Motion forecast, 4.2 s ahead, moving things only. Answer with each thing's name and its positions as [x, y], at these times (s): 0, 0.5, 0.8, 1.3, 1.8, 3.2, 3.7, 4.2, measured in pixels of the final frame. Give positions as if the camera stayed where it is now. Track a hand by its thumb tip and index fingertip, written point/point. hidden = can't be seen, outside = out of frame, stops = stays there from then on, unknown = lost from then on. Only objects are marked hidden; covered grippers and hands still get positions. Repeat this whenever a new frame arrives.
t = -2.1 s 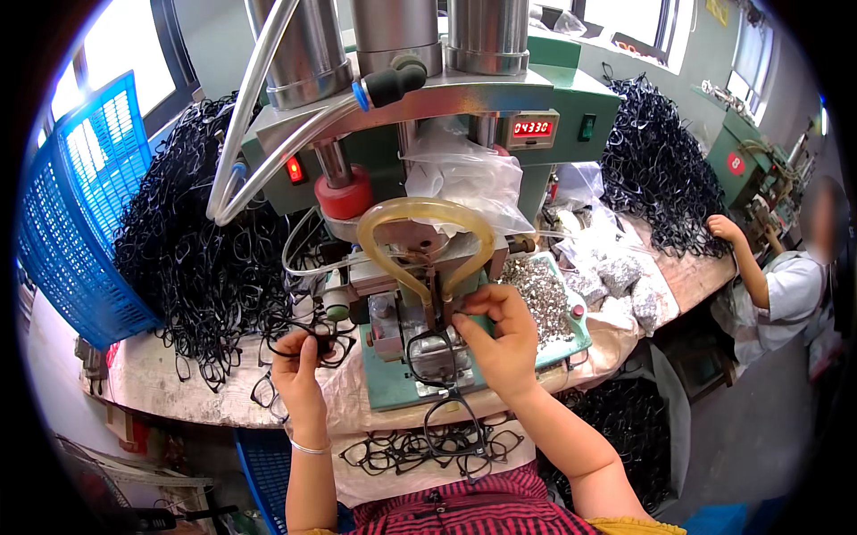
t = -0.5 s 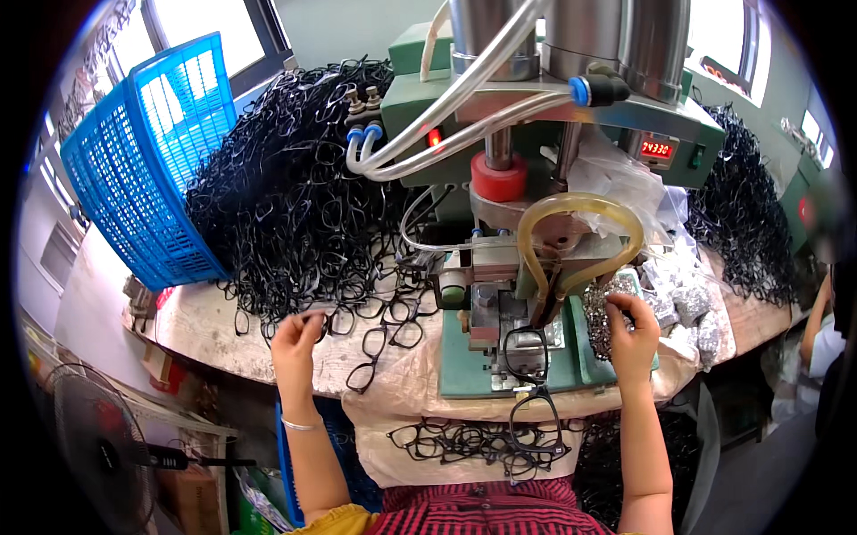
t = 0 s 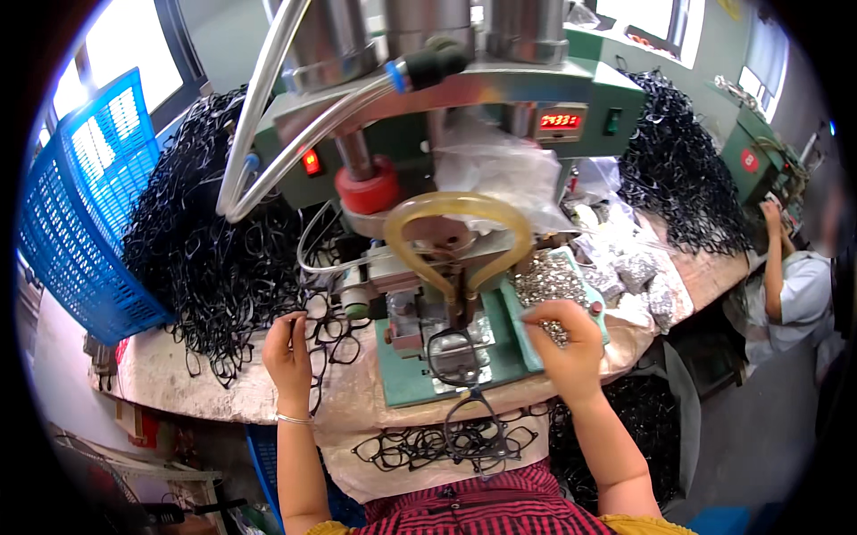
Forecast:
black eyeglass frame: [315, 376] [341, 350] [341, 318] [402, 382] [386, 365] [462, 389] [462, 389] hidden
black eyeglass frame: hidden hidden hidden hidden hidden hidden [325, 331] [383, 400]
left hand: [301, 319]/[304, 321] [273, 346]/[295, 338] [304, 294]/[304, 318] [395, 402]/[367, 390] [404, 396]/[370, 379] [262, 310]/[264, 308] [312, 319]/[329, 325] [400, 496]/[364, 438]
right hand: [530, 328]/[533, 319] [469, 316]/[479, 292] [465, 318]/[484, 282] [463, 330]/[477, 276] [466, 306]/[461, 269] [561, 302]/[562, 293] [522, 319]/[524, 308] [469, 321]/[484, 283]

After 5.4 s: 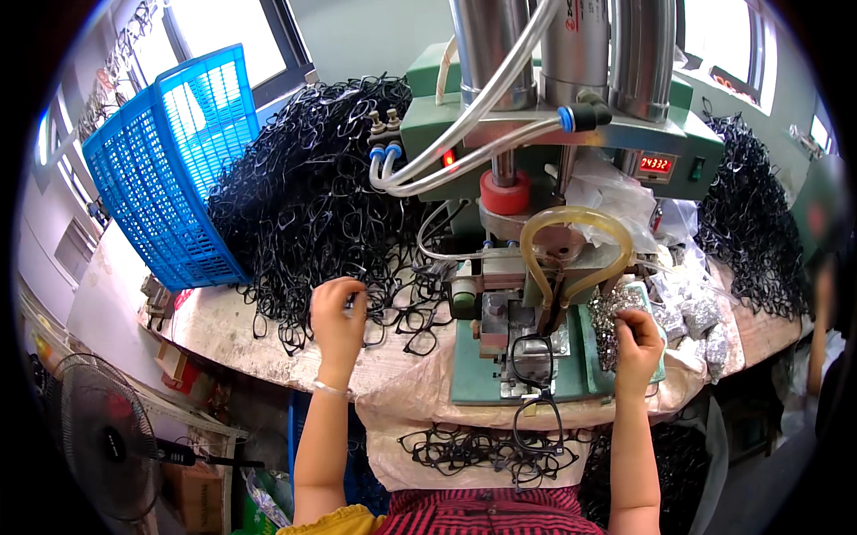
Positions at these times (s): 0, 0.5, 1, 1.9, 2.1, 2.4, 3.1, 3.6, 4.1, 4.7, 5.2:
black eyeglass frame: hidden hidden [414, 332] [535, 392] [537, 395] [537, 395] [537, 395] hidden hidden hidden hidden
black eyeglass frame: hidden hidden hidden hidden hidden hidden [375, 277] [380, 320] [528, 394] [536, 398] [536, 398]
left hand: [366, 297]/[365, 291] [366, 284]/[371, 272] [389, 305]/[404, 318] [544, 376]/[559, 393] [451, 396]/[454, 393] [349, 304]/[350, 298] [383, 278]/[356, 279] [389, 325]/[399, 318] [533, 405]/[546, 399] [360, 330]/[357, 323] [418, 322]/[413, 316]
right hand: [621, 323]/[623, 317] [643, 369]/[645, 362] [554, 332]/[577, 299] [606, 328]/[608, 318] [633, 329]/[632, 320] [623, 326]/[626, 317] [594, 352]/[594, 342] [551, 329]/[573, 295] [619, 339]/[623, 333] [639, 338]/[640, 335] [636, 345]/[637, 339]

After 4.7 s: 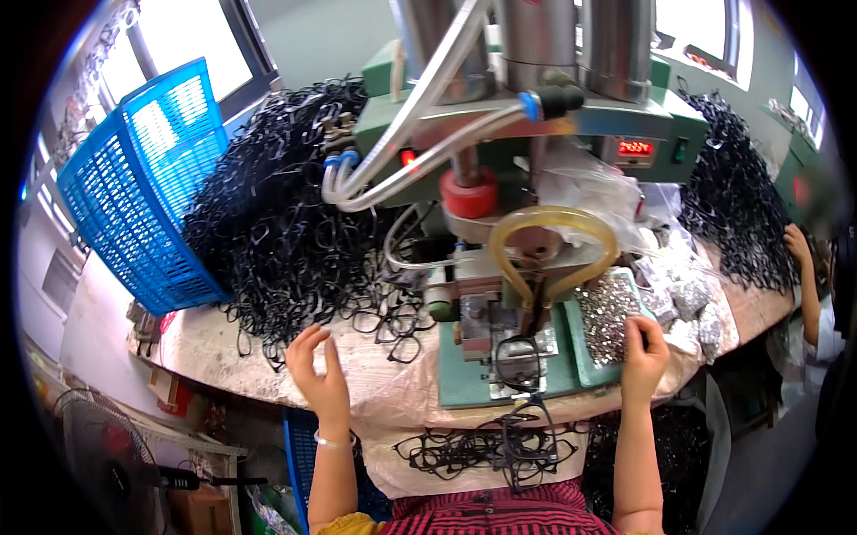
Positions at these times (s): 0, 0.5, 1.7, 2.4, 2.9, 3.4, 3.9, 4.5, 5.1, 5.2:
black eyeglass frame: hidden [389, 346] [532, 394] [527, 392] [527, 392] [527, 392] hidden hidden hidden hidden
black eyeglass frame: hidden hidden hidden hidden hidden [388, 329] [497, 385] [526, 393] stops
left hand: [340, 340]/[335, 333] [400, 325]/[394, 319] [524, 407]/[538, 399] [364, 335]/[360, 329] [378, 299]/[380, 292] [390, 329]/[395, 329] [500, 409]/[505, 401] [465, 412]/[467, 399] [378, 327]/[375, 324] [374, 331]/[371, 326]
right hand: [629, 324]/[629, 321] [625, 331]/[627, 325] [608, 330]/[611, 317] [643, 324]/[644, 320] [631, 349]/[634, 343] [541, 327]/[556, 303] [557, 342]/[562, 311] [625, 322]/[627, 316] [627, 338]/[628, 332] [646, 353]/[647, 348]

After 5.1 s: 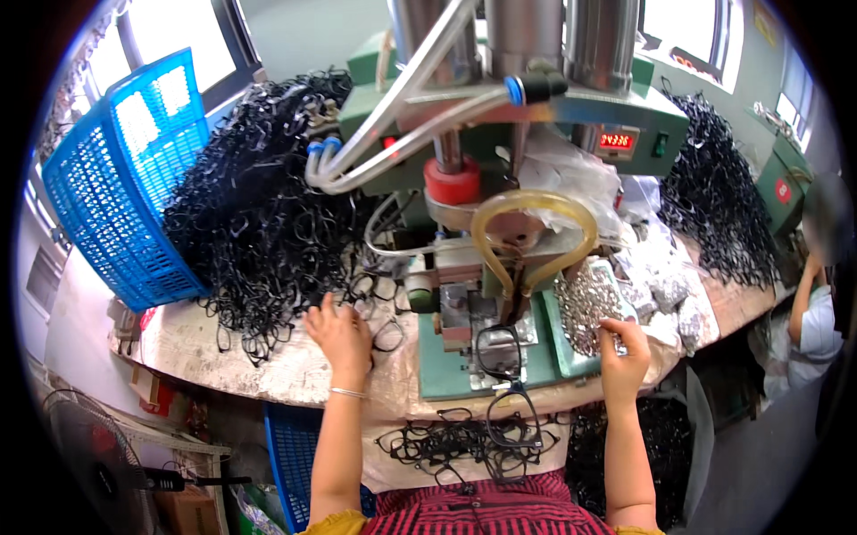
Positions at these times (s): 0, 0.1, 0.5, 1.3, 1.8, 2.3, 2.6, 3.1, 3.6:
black eyeglass frame: hidden hidden [350, 325] [471, 377] [506, 385] [506, 385] [506, 385] [506, 385] hidden
black eyeglass frame: hidden hidden hidden [379, 348] [379, 348] [368, 348] [293, 331] [358, 328] [465, 397]
left hand: [356, 322]/[354, 318] [353, 326]/[350, 320] [368, 328]/[356, 325] [473, 395]/[492, 387] [476, 403]/[488, 391] [376, 334]/[377, 333] [291, 319]/[291, 319] [344, 324]/[353, 318] [473, 414]/[472, 404]
right hand: [607, 332]/[608, 326] [626, 347]/[628, 342] [545, 325]/[547, 314] [556, 325]/[560, 301] [609, 318]/[608, 310] [578, 298]/[578, 289] [624, 352]/[627, 344] [519, 320]/[532, 295] [548, 323]/[557, 288]

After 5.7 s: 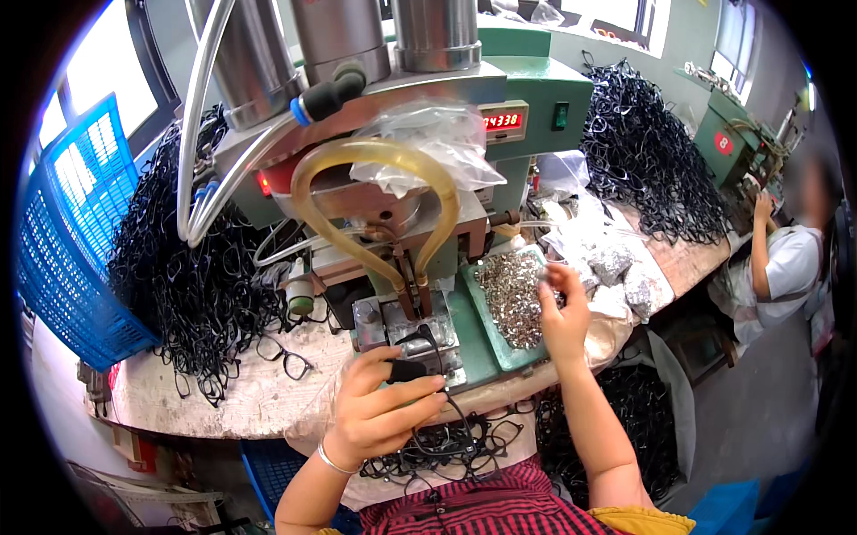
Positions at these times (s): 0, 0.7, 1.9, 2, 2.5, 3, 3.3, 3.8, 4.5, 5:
black eyeglass frame: [284, 356] [281, 357] [281, 359] [289, 360] [431, 391] [434, 390] [434, 390] [434, 390] hidden hidden
black eyeglass frame: hidden hidden hidden hidden hidden hidden hidden [266, 342] [283, 338] [278, 365]
left hand: [434, 409]/[435, 398] [264, 361]/[262, 346] [285, 355]/[290, 348] [298, 353]/[297, 340] [446, 403]/[449, 389] [315, 407]/[303, 405] [313, 320]/[313, 317] [265, 332]/[266, 322] [295, 354]/[290, 332] [284, 378]/[280, 359]
right hand: [543, 286]/[546, 268] [527, 284]/[528, 280] [434, 320]/[450, 278] [429, 324]/[447, 277] [514, 307]/[519, 293] [555, 293]/[549, 284] [511, 280]/[510, 273] [539, 333]/[537, 324] [428, 325]/[451, 263] [436, 319]/[437, 307]

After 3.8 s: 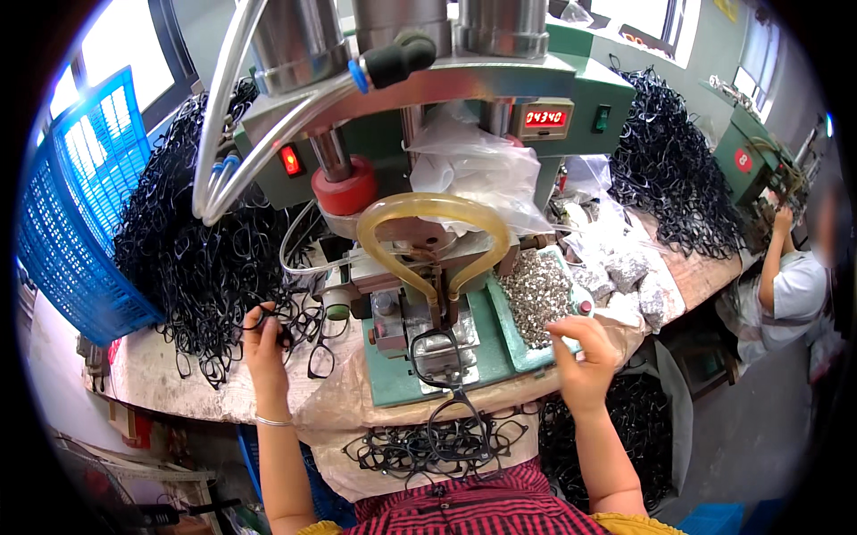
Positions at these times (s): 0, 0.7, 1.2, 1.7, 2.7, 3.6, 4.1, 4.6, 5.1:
black eyeglass frame: [274, 325] [296, 329] [290, 358] [287, 313] [299, 311] [448, 392] [448, 392] [448, 392] hidden
left hand: [274, 315]/[275, 305] [308, 348]/[304, 322] [295, 373]/[292, 351] [307, 318]/[302, 312] [321, 320]/[313, 315] [325, 404]/[313, 396] [278, 287]/[280, 294] [281, 317]/[283, 318] [307, 342]/[312, 336]
right hand: [557, 336]/[556, 327] [449, 322]/[477, 259] [457, 315]/[459, 303] [448, 318]/[477, 259] [449, 325]/[473, 277] [552, 311]/[556, 304] [551, 300]/[551, 292] [528, 329]/[527, 320] [449, 323]/[468, 284]

